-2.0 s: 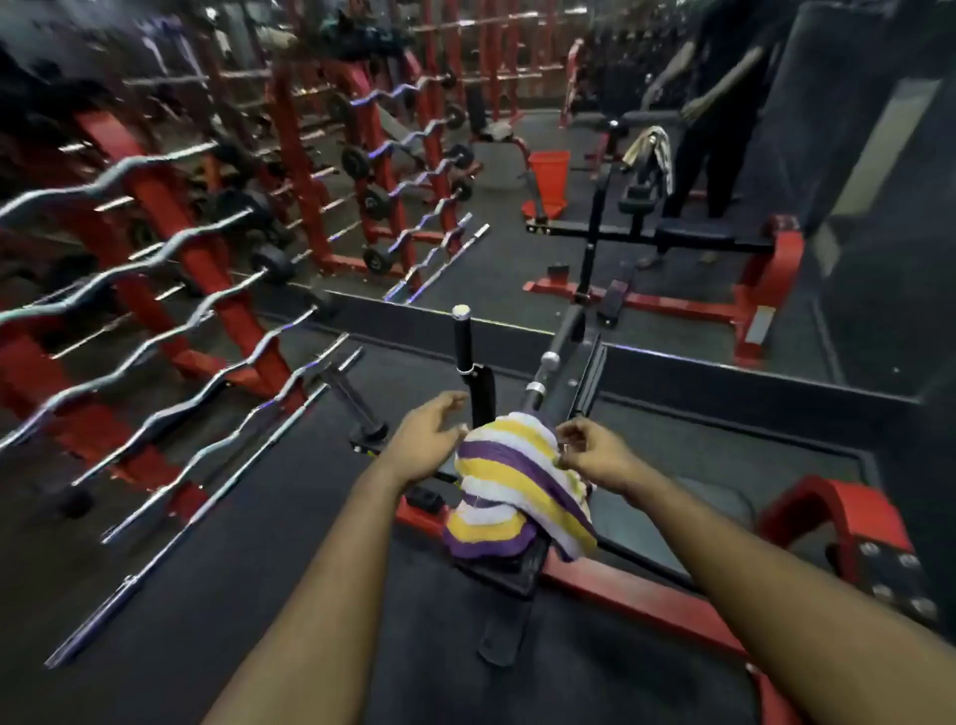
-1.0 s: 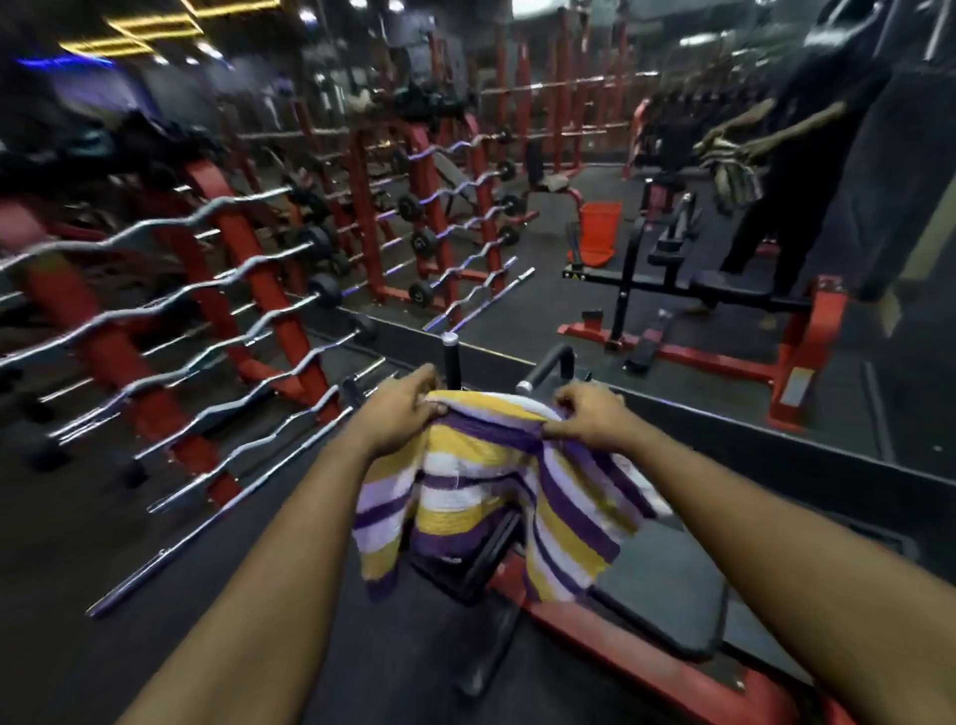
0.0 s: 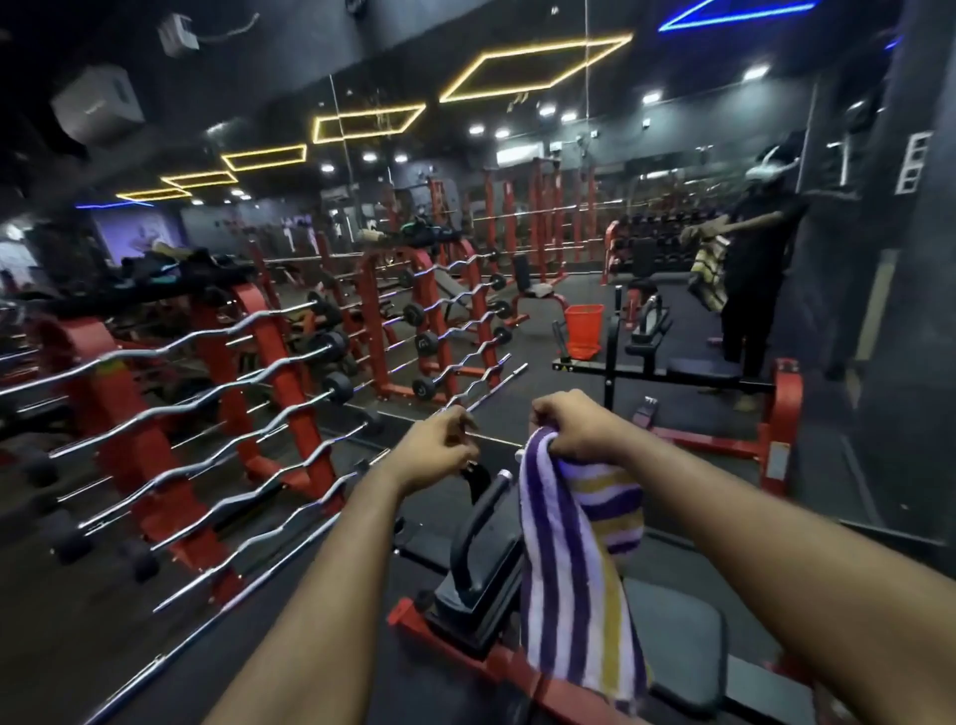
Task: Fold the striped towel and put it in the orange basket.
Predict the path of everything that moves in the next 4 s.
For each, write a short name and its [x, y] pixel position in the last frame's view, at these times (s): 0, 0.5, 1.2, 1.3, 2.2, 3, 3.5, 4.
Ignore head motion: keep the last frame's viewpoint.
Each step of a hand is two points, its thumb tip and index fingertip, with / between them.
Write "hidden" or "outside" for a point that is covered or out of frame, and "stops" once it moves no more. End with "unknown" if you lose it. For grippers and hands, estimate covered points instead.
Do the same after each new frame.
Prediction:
purple, yellow and white striped towel: [577, 561] [509, 506] [516, 510] [522, 500] [441, 567] outside hidden hidden
left hand: [466, 456]/[478, 440] [452, 419]/[441, 418] [372, 506]/[375, 502] [362, 500]/[363, 508] [413, 468]/[435, 480] outside unknown
right hand: [558, 439]/[541, 436] [600, 419]/[597, 416] [677, 396]/[668, 380] [689, 393]/[689, 380] [415, 504]/[423, 457] [243, 607]/[224, 572] outside unknown

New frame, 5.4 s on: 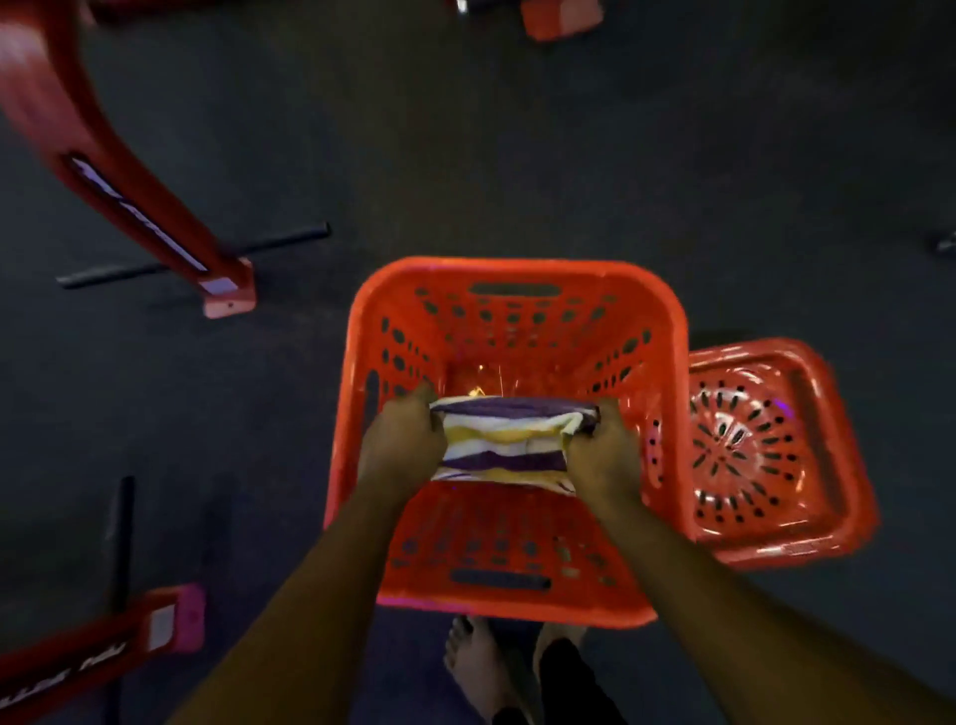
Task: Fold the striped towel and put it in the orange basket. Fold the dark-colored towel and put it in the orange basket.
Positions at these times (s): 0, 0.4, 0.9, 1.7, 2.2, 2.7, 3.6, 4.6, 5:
purple, yellow and white striped towel: [505, 442] [504, 416] outside hidden hidden hidden hidden hidden hidden
left hand: [432, 416]/[430, 412] [457, 398]/[450, 375] unknown
right hand: [577, 429]/[581, 412] [566, 421]/[567, 385] outside unknown

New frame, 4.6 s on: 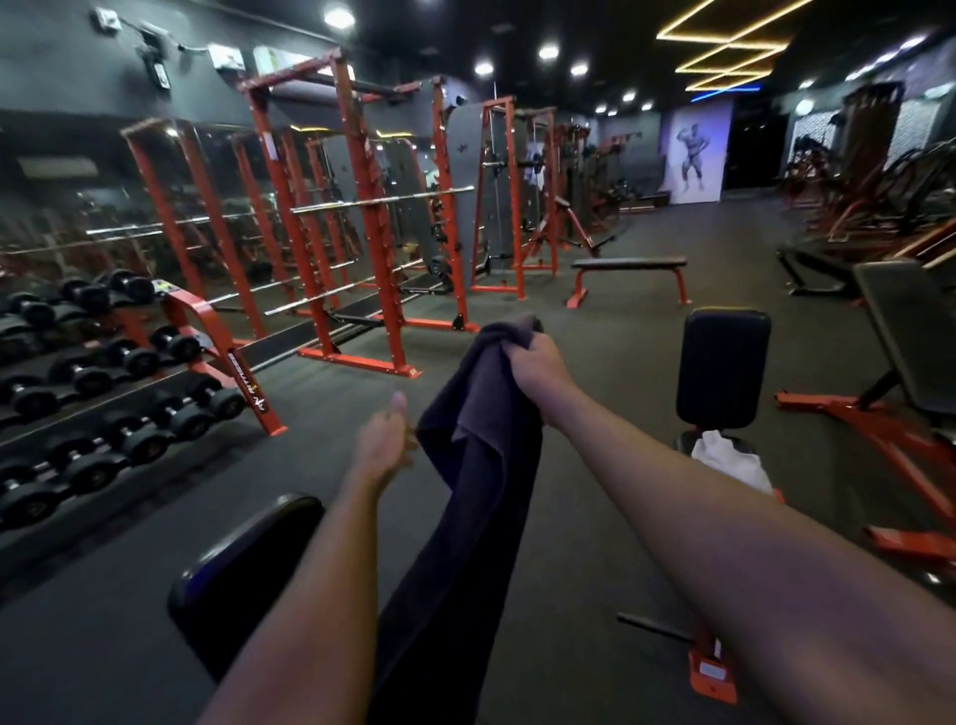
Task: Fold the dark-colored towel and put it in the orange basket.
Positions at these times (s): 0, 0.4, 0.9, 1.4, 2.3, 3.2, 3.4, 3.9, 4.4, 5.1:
dark purple towel: [471, 508] [506, 497] [513, 529] [505, 507] [500, 535] [534, 538] [530, 530] [547, 477] [535, 518] [547, 492]
left hand: [398, 389]/[417, 424] [506, 415]/[523, 427] [512, 415]/[483, 393] [407, 421]/[406, 412] [378, 414]/[384, 414] [384, 476]/[383, 455] [394, 431]/[390, 416] [396, 373]/[392, 377] [531, 336]/[525, 364] [450, 379]/[458, 382]
right hand: [500, 340]/[494, 343] [502, 312]/[542, 324] [516, 430]/[551, 425] [632, 381]/[634, 386] [667, 459]/[659, 469] [718, 415]/[735, 412] [716, 407]/[724, 413] [691, 377]/[713, 375] [533, 366]/[532, 363] [614, 367]/[603, 359]

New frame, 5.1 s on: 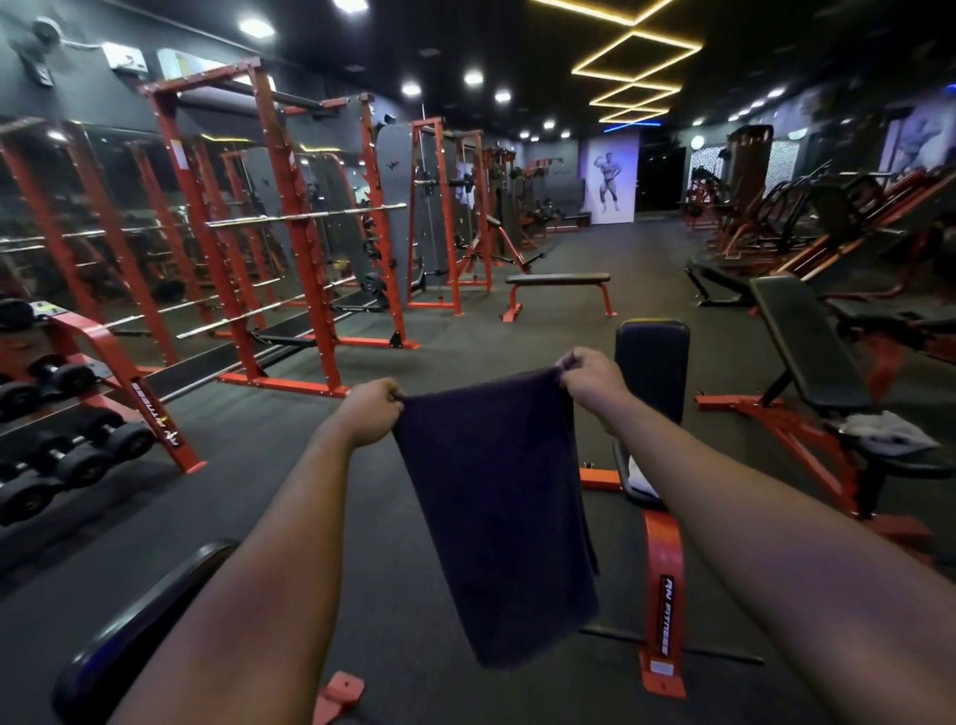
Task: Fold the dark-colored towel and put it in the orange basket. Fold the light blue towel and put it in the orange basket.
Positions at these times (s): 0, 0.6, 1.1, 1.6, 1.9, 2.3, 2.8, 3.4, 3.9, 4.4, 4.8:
dark purple towel: [500, 511] [501, 357] [603, 572] [813, 595] [931, 716] outside outside outside hidden hidden hidden
left hand: [398, 403]/[407, 405] [457, 317]/[406, 286] [580, 477]/[565, 471] [843, 534]/[846, 516] outside outside outside outside unknown
right hand: [564, 382]/[553, 375] [525, 309]/[552, 302] [694, 520]/[689, 478] outside outside outside outside unknown

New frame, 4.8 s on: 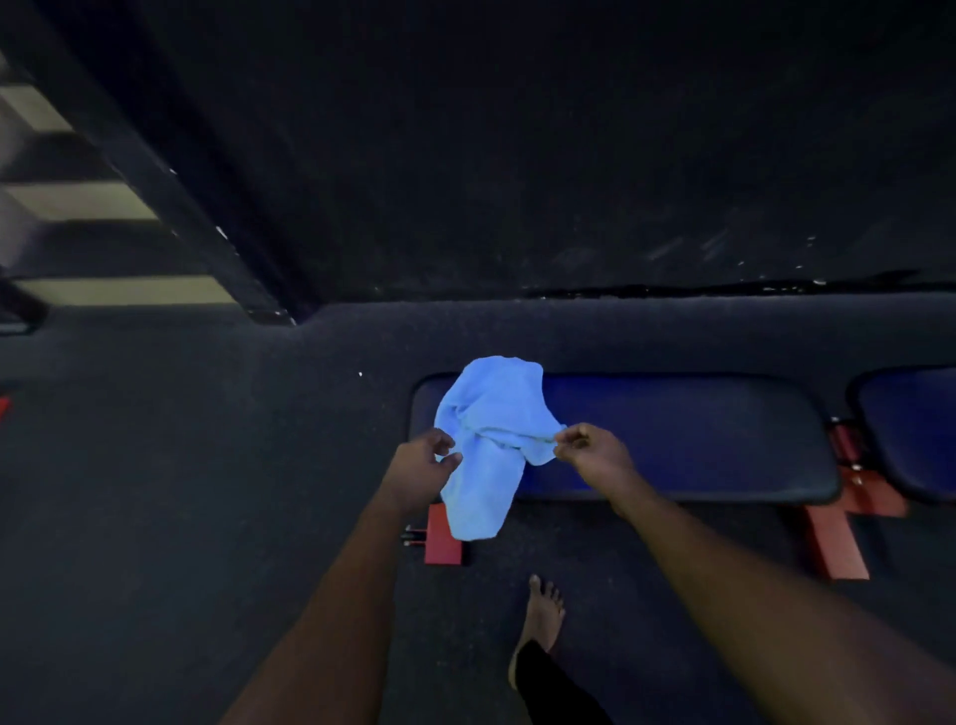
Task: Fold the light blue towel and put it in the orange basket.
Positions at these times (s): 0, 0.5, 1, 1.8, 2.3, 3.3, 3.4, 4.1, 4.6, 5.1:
light blue towel: [493, 433] [490, 427] [472, 430] outside outside hidden hidden outside hidden outside
left hand: [457, 459]/[450, 449] [463, 464]/[467, 460] [388, 454]/[399, 450] outside unknown
right hand: [555, 453]/[555, 445] [517, 425]/[522, 426] [512, 328]/[509, 322] unknown

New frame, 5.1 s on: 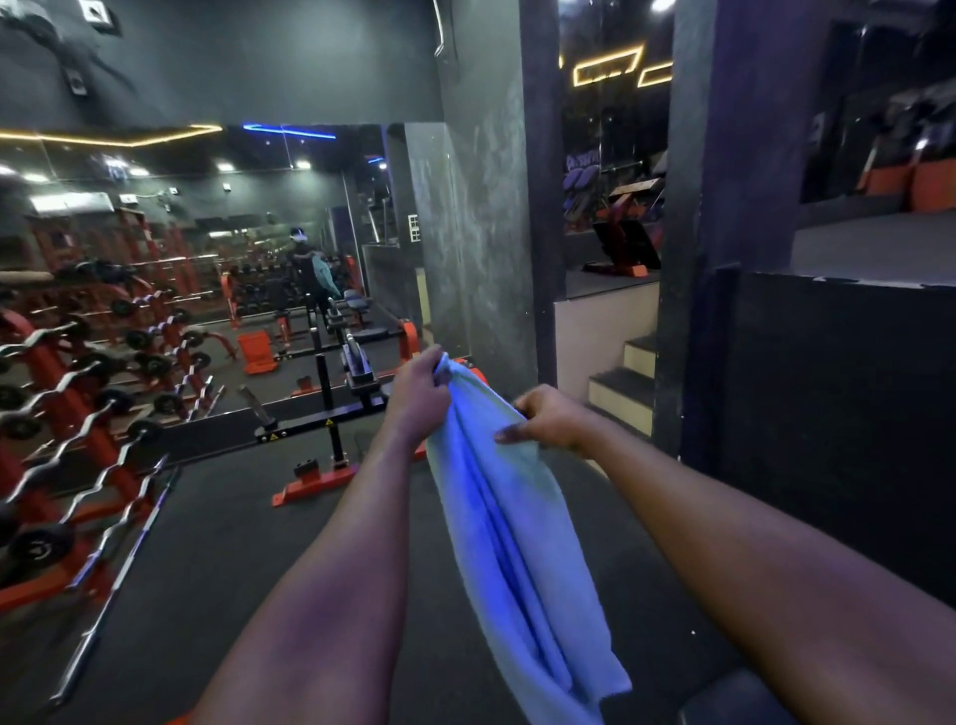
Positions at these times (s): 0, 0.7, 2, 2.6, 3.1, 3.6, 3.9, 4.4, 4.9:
light blue towel: [515, 538] [437, 473] [510, 568] [458, 517] [467, 551] [482, 549] [473, 546] [389, 528] [430, 557]
left hand: [438, 380]/[439, 382] [352, 350]/[356, 333] [476, 391]/[477, 404] [362, 350]/[362, 334] [310, 394]/[303, 393] [323, 437]/[318, 427] [313, 409]/[306, 400] [377, 386]/[387, 381] [298, 358]/[294, 350]
right hand: [495, 439]/[511, 439] [533, 502]/[533, 498] [481, 391]/[493, 400] [507, 531]/[521, 524] [585, 475]/[599, 463] [646, 464]/[643, 459] [631, 458]/[622, 455] [493, 532]/[499, 501] [461, 592]/[479, 563]

